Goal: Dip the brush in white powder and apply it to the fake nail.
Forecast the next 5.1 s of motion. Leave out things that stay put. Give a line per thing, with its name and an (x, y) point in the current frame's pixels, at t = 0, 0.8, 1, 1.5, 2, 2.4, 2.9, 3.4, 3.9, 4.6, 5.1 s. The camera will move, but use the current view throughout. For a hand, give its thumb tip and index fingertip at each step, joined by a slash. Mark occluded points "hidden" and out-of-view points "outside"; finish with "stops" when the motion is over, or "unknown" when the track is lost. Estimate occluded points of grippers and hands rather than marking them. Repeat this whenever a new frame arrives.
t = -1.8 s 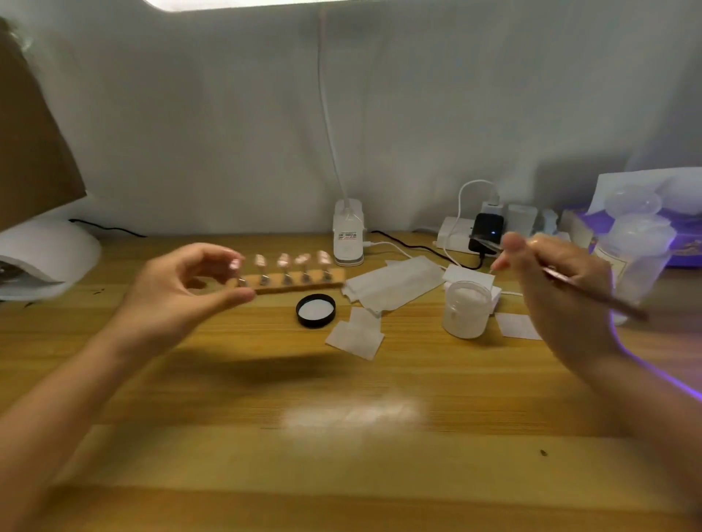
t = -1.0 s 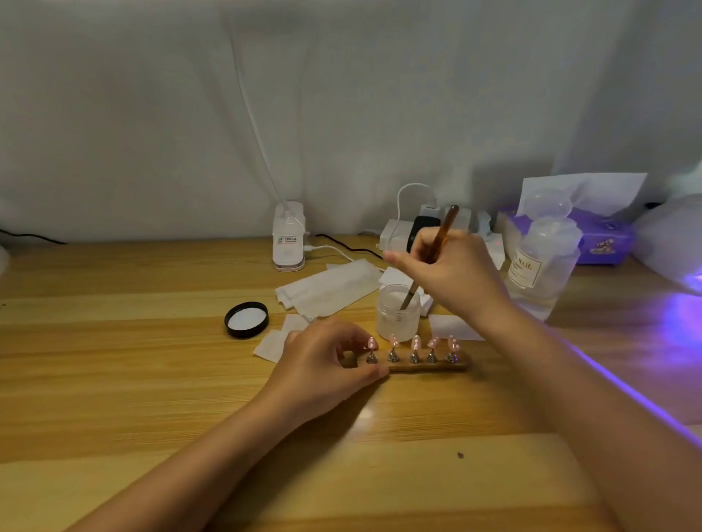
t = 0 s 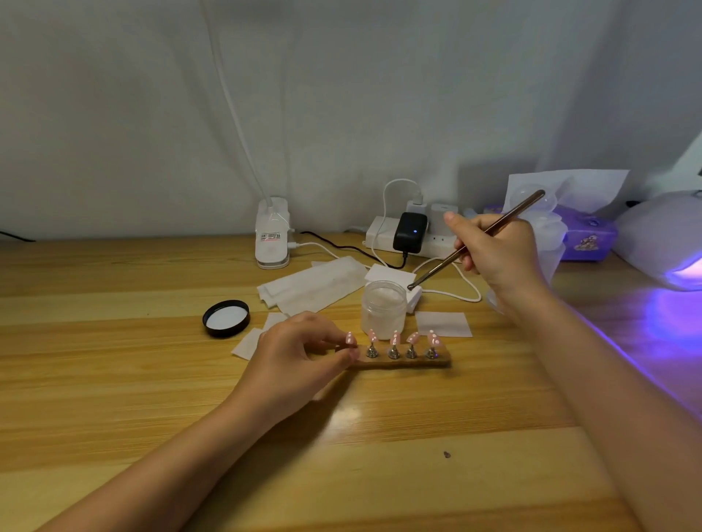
brown nail brush: (476, 240) (480, 202) (452, 348) (468, 362) (480, 364) (472, 363) (467, 363) (454, 360) (465, 362) (453, 364) (462, 362)
left hand: (358, 353)/(363, 342) (359, 356)/(364, 344) (360, 356)/(365, 348) (360, 341)/(367, 326) (360, 341)/(369, 327) (360, 342)/(369, 328) (360, 340)/(369, 328) stops
right hand: (448, 208)/(449, 238) (452, 148)/(406, 190) (396, 303)/(382, 319) (443, 302)/(391, 335) (438, 303)/(393, 344) (432, 305)/(392, 343) (425, 305)/(389, 350) (413, 307)/(380, 339) (425, 307)/(387, 343) (405, 311)/(379, 344) (421, 308)/(384, 344)

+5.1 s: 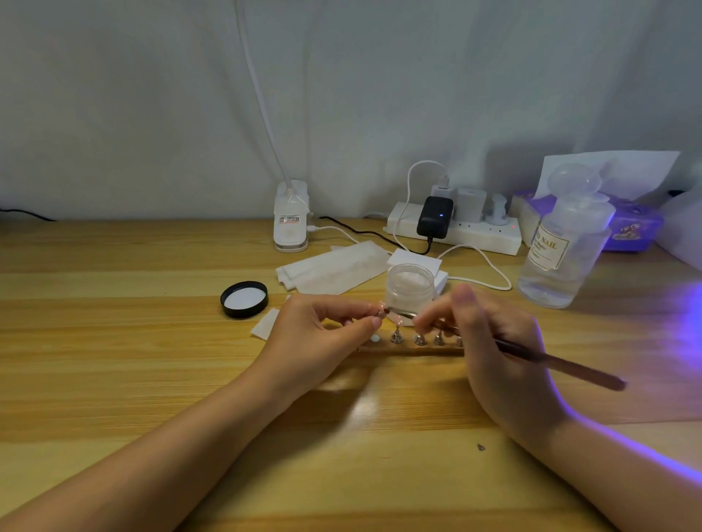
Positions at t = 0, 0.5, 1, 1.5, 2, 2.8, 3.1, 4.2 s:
brown nail brush: (505, 347) (524, 344) (505, 345) (504, 346) (504, 355) (501, 342) (500, 353) (501, 352)
right hand: (459, 287)/(415, 326) (472, 282)/(425, 331) (450, 288)/(411, 326) (453, 286)/(415, 318) (443, 290)/(412, 328) (449, 282)/(414, 323) stops

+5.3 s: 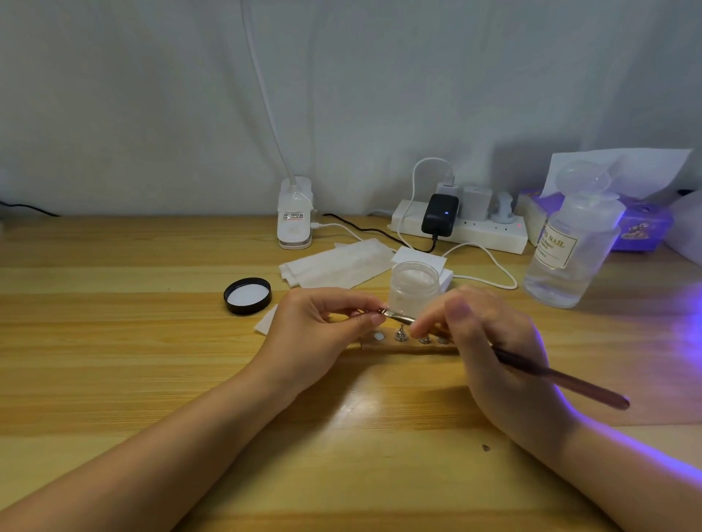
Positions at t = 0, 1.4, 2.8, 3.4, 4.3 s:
brown nail brush: (506, 358) (511, 346) (513, 336) (500, 352) (503, 340)
pink fake nail on metal peg: (381, 313) (383, 310) (383, 312) (380, 309) (387, 300)
right hand: (448, 290)/(412, 328) (453, 283)/(417, 321) (460, 274)/(425, 315) (446, 291)/(413, 328) (456, 279)/(415, 305)

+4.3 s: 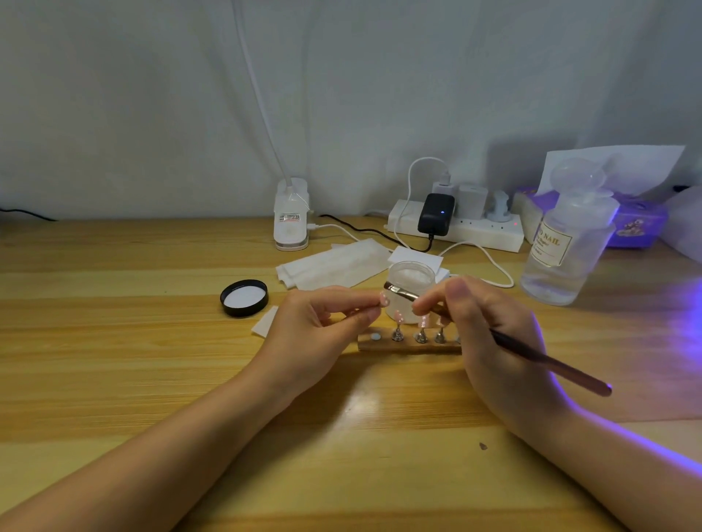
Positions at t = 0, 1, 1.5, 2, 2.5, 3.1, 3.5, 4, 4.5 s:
brown nail brush: (498, 338) (493, 337) (512, 337) (506, 335) (492, 331) (498, 346) (500, 346) (496, 335) (491, 339)
right hand: (450, 278)/(410, 304) (434, 288)/(406, 315) (450, 284)/(418, 331) (445, 287)/(412, 315) (429, 287)/(405, 309) (431, 300)/(403, 330) (429, 297)/(406, 336) (439, 290)/(408, 312) (441, 282)/(404, 323)

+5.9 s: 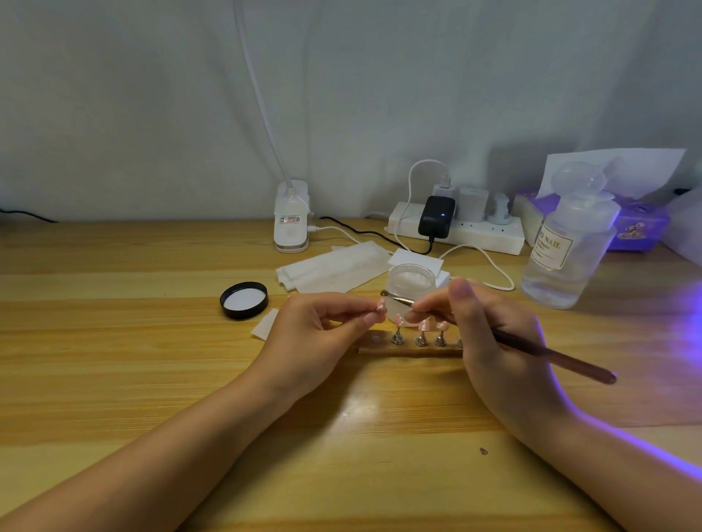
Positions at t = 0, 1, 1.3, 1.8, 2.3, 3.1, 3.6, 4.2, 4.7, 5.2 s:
brown nail brush: (499, 336) (498, 344) (507, 324) (486, 333) (451, 343) (463, 343) (557, 209) (460, 218) (518, 235) (512, 334)
pink fake nail on metal peg: (381, 309) (377, 304) (374, 309) (376, 316) (376, 325) stops
pink fake nail on metal peg: (398, 331) (398, 331) (398, 331) (398, 331) (400, 328) (402, 319) (371, 289) (370, 291) (373, 293) (379, 295)
left hand: (383, 315)/(398, 307) (378, 312)/(394, 305) (377, 315)/(392, 305) (382, 328)/(381, 297) (388, 340)/(385, 305) (408, 333)/(415, 311) (374, 301)/(382, 290) (375, 305)/(384, 292) (379, 308)/(388, 295) (378, 310)/(393, 292)
right hand: (452, 281)/(409, 312) (443, 289)/(402, 328) (445, 273)/(440, 267) (419, 298)/(413, 287) (394, 334)/(391, 299) (396, 326)/(400, 294) (486, 169)/(451, 224) (402, 217)/(431, 228) (465, 218)/(484, 238) (448, 279)/(430, 292)

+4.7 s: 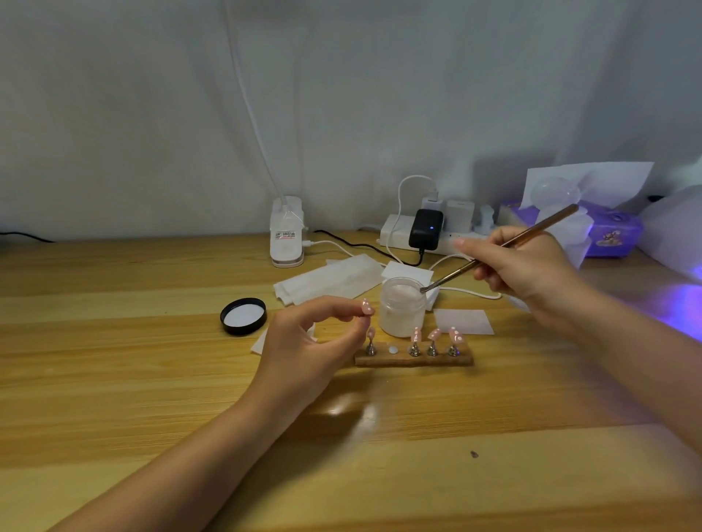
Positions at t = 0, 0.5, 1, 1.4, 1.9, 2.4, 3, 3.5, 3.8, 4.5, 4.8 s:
brown nail brush: (500, 249) (495, 345) (496, 363) (506, 367) (490, 367) (494, 367) (489, 362) (500, 372) (496, 369) (478, 370) (483, 370)
pink fake nail on metal peg: (366, 308) (373, 311) (381, 316) (380, 315) (379, 318) (379, 315) (378, 315) (379, 314) (380, 315) (373, 315) (375, 315)
right hand: (451, 234)/(469, 252) (435, 295)/(419, 306) (466, 300)/(410, 322) (468, 302)/(419, 331) (451, 307)/(404, 334) (455, 303)/(411, 329) (448, 303)/(409, 328) (441, 307)/(411, 334) (438, 309)/(411, 334) (418, 319)/(397, 333) (426, 315)/(402, 333)

